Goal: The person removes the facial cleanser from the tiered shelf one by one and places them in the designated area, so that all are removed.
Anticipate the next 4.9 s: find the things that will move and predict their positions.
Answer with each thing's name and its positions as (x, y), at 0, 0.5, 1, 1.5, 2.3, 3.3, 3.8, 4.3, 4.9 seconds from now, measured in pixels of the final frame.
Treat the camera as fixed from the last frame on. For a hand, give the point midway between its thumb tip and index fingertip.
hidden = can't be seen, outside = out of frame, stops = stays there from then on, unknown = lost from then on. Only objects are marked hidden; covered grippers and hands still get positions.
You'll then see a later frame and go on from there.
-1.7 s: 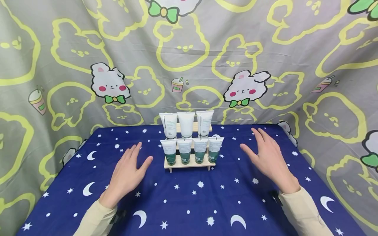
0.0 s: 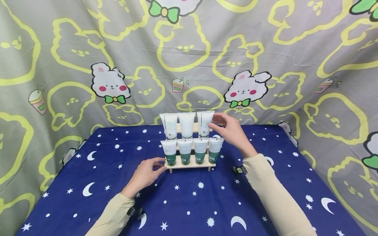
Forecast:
white facial cleanser tube with green cap: (204, 126) (204, 127) (204, 126) (207, 125) (234, 121) (231, 139) (228, 145) (225, 151) (224, 155)
right hand: (211, 120) (207, 122) (207, 123) (209, 121) (240, 116) (239, 131) (234, 135) (230, 140) (227, 147)

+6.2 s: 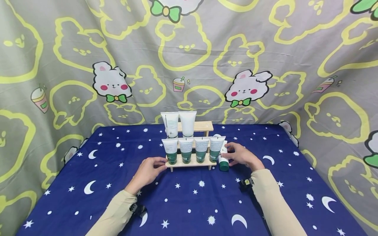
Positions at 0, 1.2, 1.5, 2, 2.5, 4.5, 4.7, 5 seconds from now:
right hand: (224, 152) (230, 135) (231, 129) (226, 125) (214, 121) (191, 122) stops

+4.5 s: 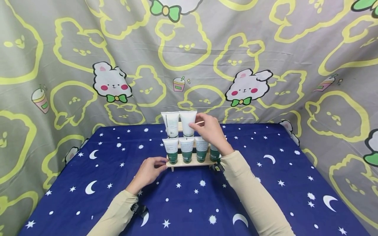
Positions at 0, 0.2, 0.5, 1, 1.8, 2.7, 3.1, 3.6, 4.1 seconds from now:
white facial cleanser tube with green cap: (188, 125) (188, 125) (188, 125) (191, 125) (202, 122) (217, 122) (225, 123) (234, 132) (237, 140)
right hand: (191, 122) (191, 122) (192, 123) (194, 121) (206, 117) (222, 116) (231, 117) (241, 123) (246, 130)

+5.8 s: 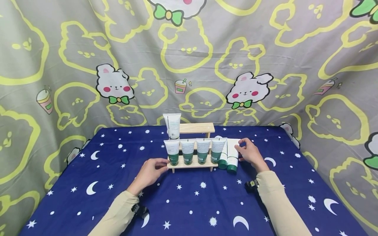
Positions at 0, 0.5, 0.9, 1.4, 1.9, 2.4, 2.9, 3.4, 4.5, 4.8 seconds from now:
right hand: (238, 145) (238, 148) (237, 148) (236, 149) (234, 149) (234, 146) (233, 135) (228, 126) (200, 122) (189, 124)

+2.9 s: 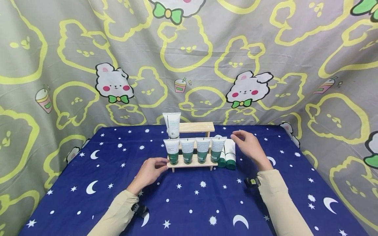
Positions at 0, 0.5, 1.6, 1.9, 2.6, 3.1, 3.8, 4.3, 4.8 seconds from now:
white facial cleanser tube with green cap: (172, 127) (172, 127) (172, 127) (172, 127) (172, 127) (173, 127) (173, 127) (177, 126) (186, 124)
right hand: (233, 134) (228, 125) (199, 122) (188, 123) (178, 125) (175, 125) (176, 126) (181, 124) (190, 122)

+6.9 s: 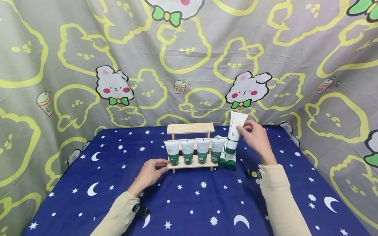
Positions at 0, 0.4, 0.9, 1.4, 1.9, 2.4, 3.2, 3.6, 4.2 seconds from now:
white facial cleanser tube with green cap: (235, 132) (240, 136) (244, 143) (244, 148) (242, 153) (241, 155) stops
right hand: (241, 125) (249, 128) (252, 133) (251, 138) (248, 143) (247, 146) (245, 148) (246, 143) (244, 131)

